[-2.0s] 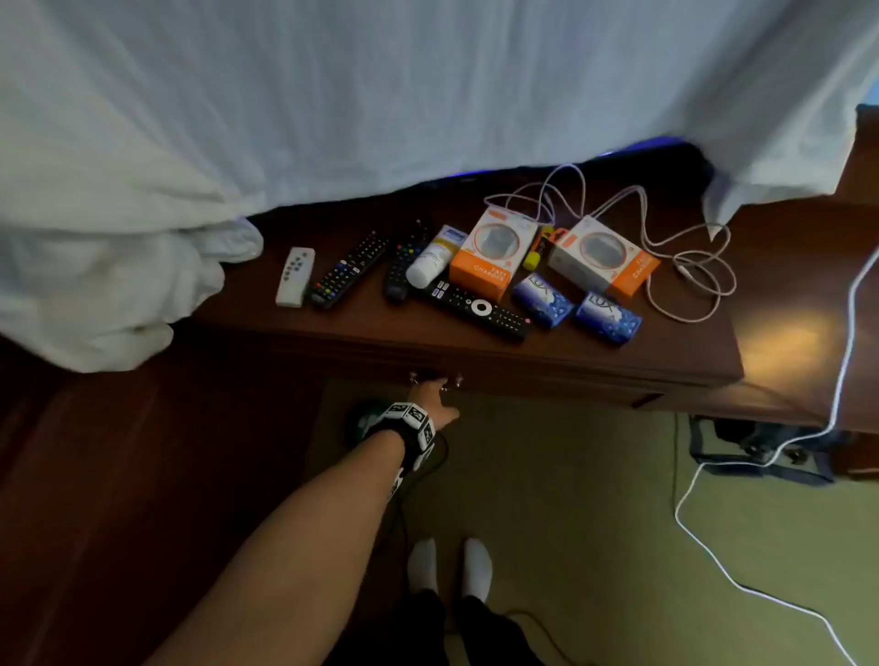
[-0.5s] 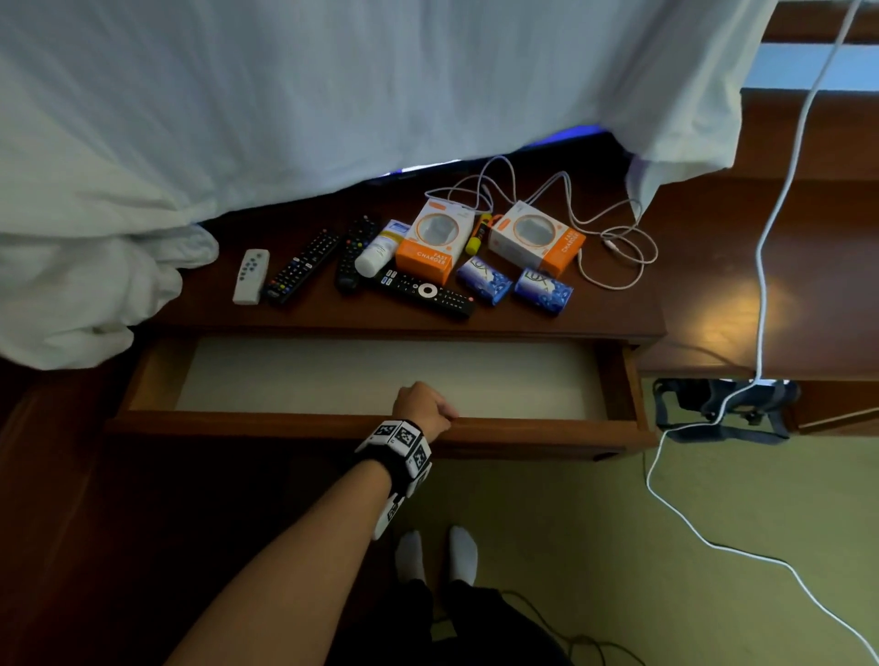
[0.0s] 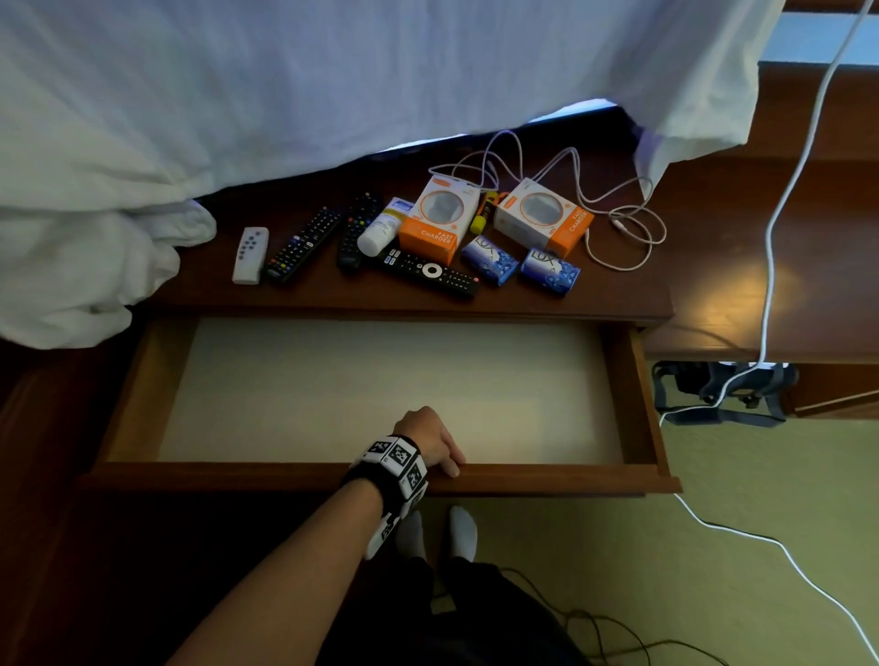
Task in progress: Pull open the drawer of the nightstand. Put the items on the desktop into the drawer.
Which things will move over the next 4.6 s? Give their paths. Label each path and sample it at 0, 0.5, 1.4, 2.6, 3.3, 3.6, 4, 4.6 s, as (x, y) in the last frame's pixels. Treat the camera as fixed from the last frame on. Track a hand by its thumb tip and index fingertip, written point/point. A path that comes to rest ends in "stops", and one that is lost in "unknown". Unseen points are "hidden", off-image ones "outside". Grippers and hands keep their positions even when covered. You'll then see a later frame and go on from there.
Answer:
orange and white charger box: (439, 217) (439, 217) (450, 208) (511, 383) (528, 410) (546, 417) (561, 416) (551, 422)
orange and white charger box: (543, 217) (543, 217) (538, 205) (604, 381) (592, 410) (600, 418) (606, 417) (618, 387)

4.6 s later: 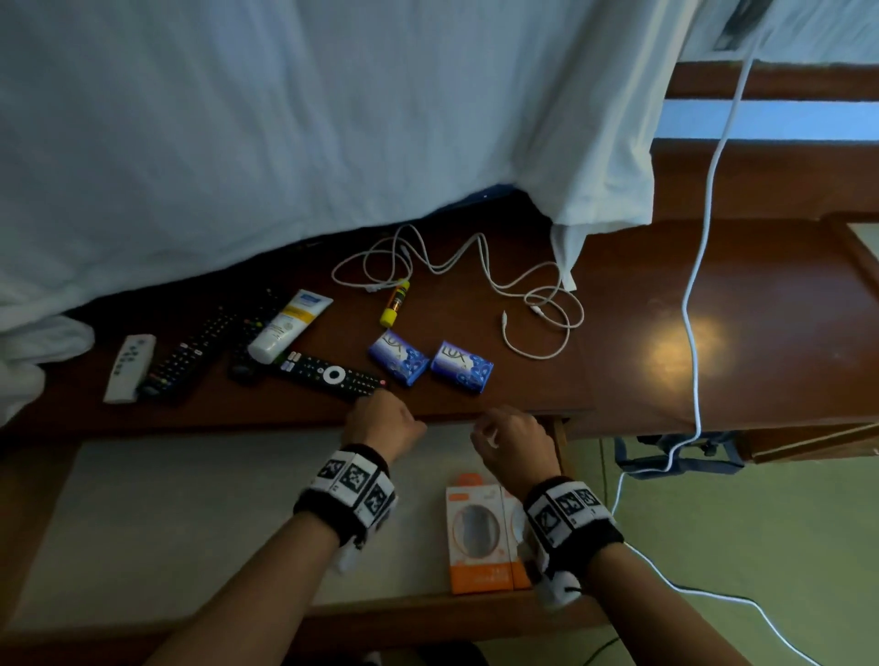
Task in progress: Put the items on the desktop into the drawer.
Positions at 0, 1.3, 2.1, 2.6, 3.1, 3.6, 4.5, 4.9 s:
blue Lux soap bar: (398, 357) (422, 422) (429, 572) (426, 573) stops
blue Lux soap bar: (461, 367) (482, 391) (443, 483) (414, 495) (412, 529) (416, 535) stops
left hand: (426, 425)/(412, 430) (429, 445)/(419, 402) (424, 576)/(424, 555) (405, 564)/(408, 565) (389, 575)/(381, 566) (397, 580)/(386, 571) (266, 337)/(255, 342) (300, 342)/(272, 340)
right hand: (474, 432)/(475, 432) (485, 404)/(495, 392) (449, 495)/(455, 473) (423, 496)/(419, 477) (429, 517)/(420, 505) (437, 518)/(420, 516) (353, 353)/(362, 340) (378, 333)/(382, 323)

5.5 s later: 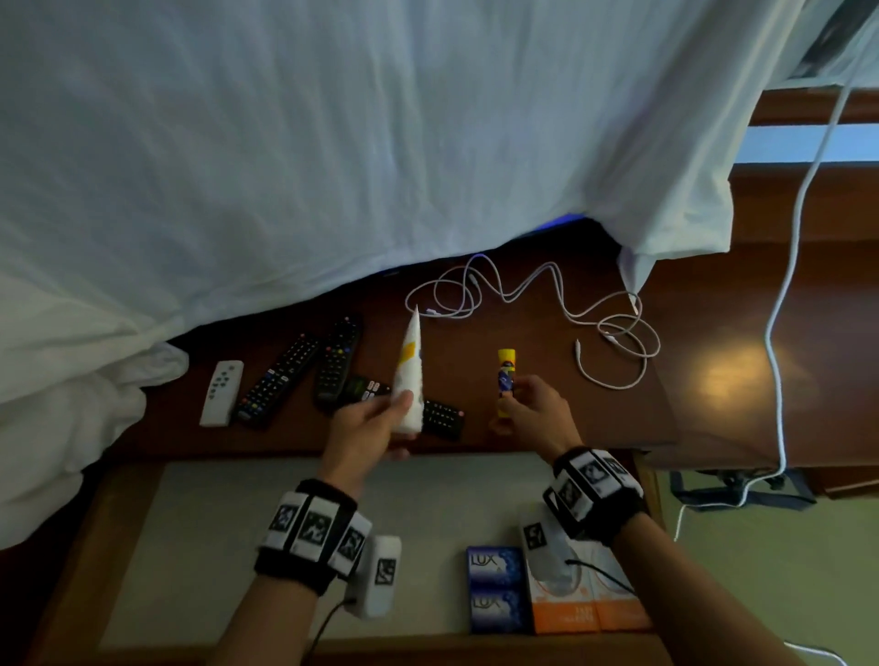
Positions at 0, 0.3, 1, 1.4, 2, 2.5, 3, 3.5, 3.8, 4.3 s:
white and yellow cream tube: (409, 378) (486, 525) (475, 490) (481, 491) (482, 491) (448, 520) stops
yellow glue stick: (507, 382) (540, 473) (507, 499) (505, 505) (503, 509) (493, 527) stops
black remote with white ring: (405, 408) (405, 408) (405, 408) (405, 408) (405, 408) (405, 408) (395, 402) (416, 409) (440, 453) (446, 508)
long black remote: (279, 378) (279, 378) (279, 378) (279, 378) (279, 378) (279, 378) (281, 368) (288, 396) (340, 492) (383, 607)
left hand: (409, 395)/(409, 401) (475, 546)/(474, 549) (500, 514)/(466, 521) (507, 514)/(473, 527) (497, 529)/(476, 513) (404, 444)/(395, 452) (286, 391)/(267, 382) (303, 424)/(284, 410) (339, 521)/(334, 493) (370, 636)/(373, 586)
right hand: (504, 401)/(503, 392) (534, 479)/(537, 486) (496, 515)/(504, 475) (497, 517)/(502, 492) (514, 506)/(509, 493) (458, 446)/(454, 444) (406, 410)/(412, 382) (426, 425)/(431, 418) (443, 458)/(440, 456) (455, 512)/(450, 502)

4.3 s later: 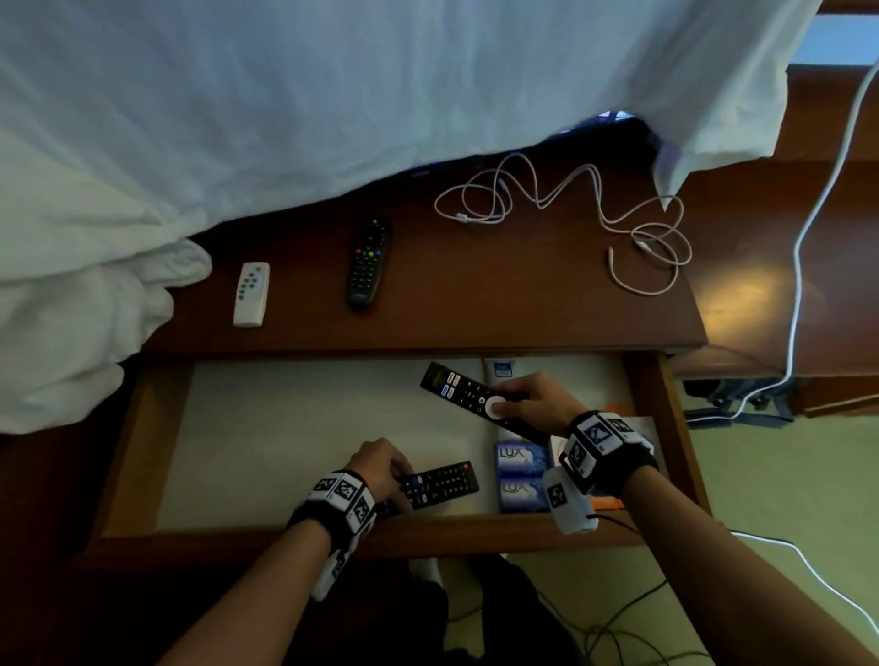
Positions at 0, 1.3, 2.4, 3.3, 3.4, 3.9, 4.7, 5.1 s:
black remote with white ring: (485, 402) (436, 501) stops
long black remote: (423, 490) (424, 455) (449, 471) stops
rounded black remote: (367, 261) (367, 261) (367, 261) (368, 261) (377, 269) (431, 322) (433, 435) (432, 437)
small white remote: (251, 294) (251, 294) (251, 294) (252, 290) (255, 293) (330, 316) (398, 398) (414, 399)
left hand: (414, 513)/(410, 475) (401, 458)/(412, 441) (426, 451)/(436, 449) (265, 311)/(244, 298) (261, 317)/(246, 302) (340, 343)/(314, 318) (390, 418)/(387, 389) (401, 414)/(402, 388)
right hand: (494, 405)/(486, 398) (462, 500)/(452, 490) (478, 508)/(477, 507) (377, 291)/(351, 270) (374, 290)/(359, 272) (440, 331)/(438, 302) (455, 431)/(442, 419) (457, 435)/(451, 415)

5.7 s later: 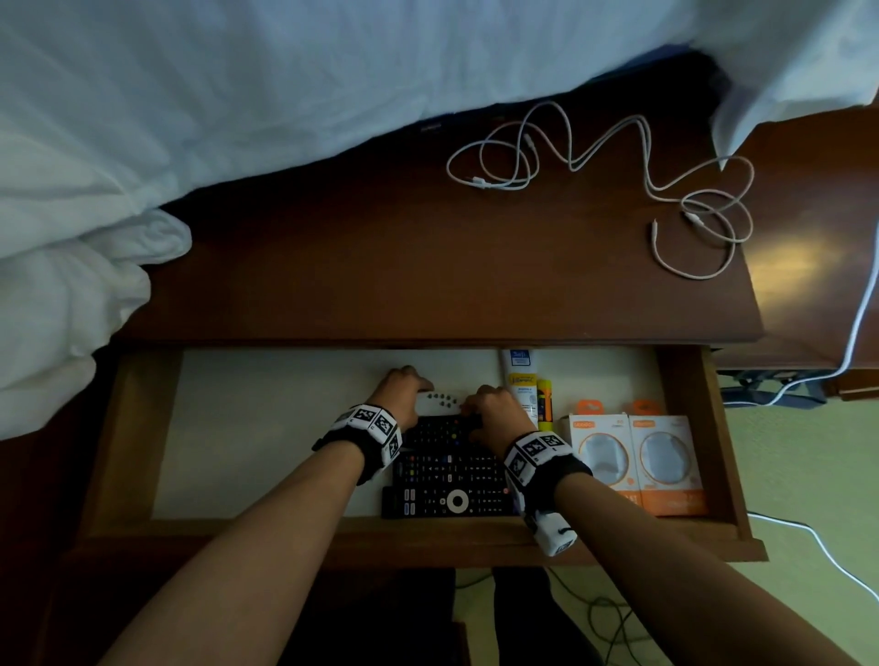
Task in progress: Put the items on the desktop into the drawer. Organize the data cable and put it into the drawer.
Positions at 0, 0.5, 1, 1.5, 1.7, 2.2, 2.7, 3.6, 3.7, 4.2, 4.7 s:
white data cable: (575, 165) (575, 165) (575, 165) (609, 156) (629, 120) outside outside hidden hidden outside hidden
left hand: (409, 408)/(431, 385) (470, 384)/(471, 386) (649, 182)/(652, 184) (649, 152)/(655, 174) (671, 78)/(670, 112) outside unknown
right hand: (475, 429)/(466, 409) (514, 373)/(504, 371) (722, 201)/(723, 196) (769, 168)/(751, 159) (831, 114)/(836, 89) outside/(829, 35) unknown

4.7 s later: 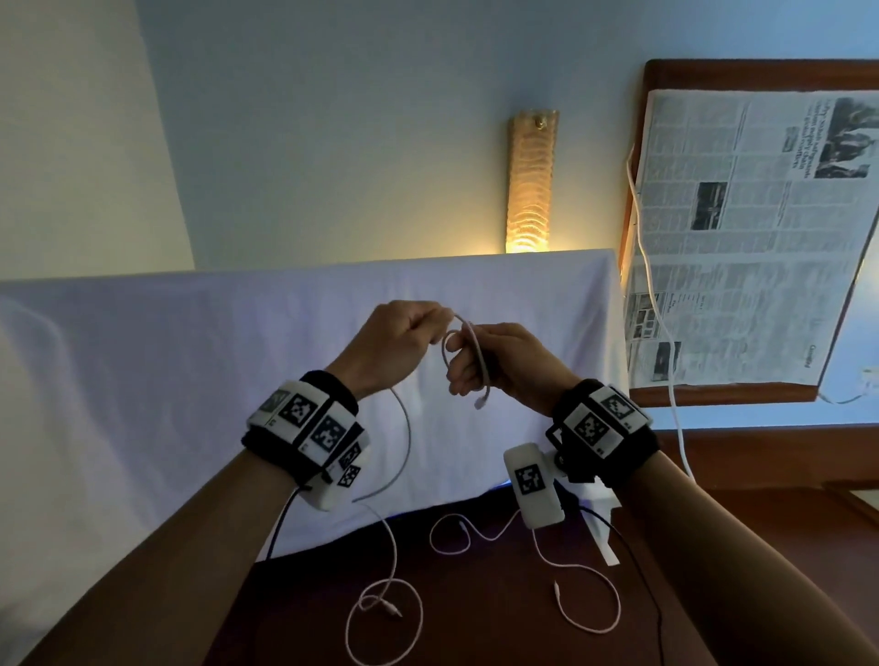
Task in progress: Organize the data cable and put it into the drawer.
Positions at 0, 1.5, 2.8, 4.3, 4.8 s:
white data cable: (460, 343) (459, 331) (456, 341) (486, 326) (481, 358)
left hand: (447, 309)/(428, 345) (438, 302)/(424, 340) (425, 316)/(413, 349) (408, 380)/(408, 404) (492, 376)/(478, 398)
right hand: (467, 325)/(450, 353) (475, 291)/(472, 305) (467, 301)/(468, 312) (508, 289)/(499, 300) (470, 324)/(475, 358)

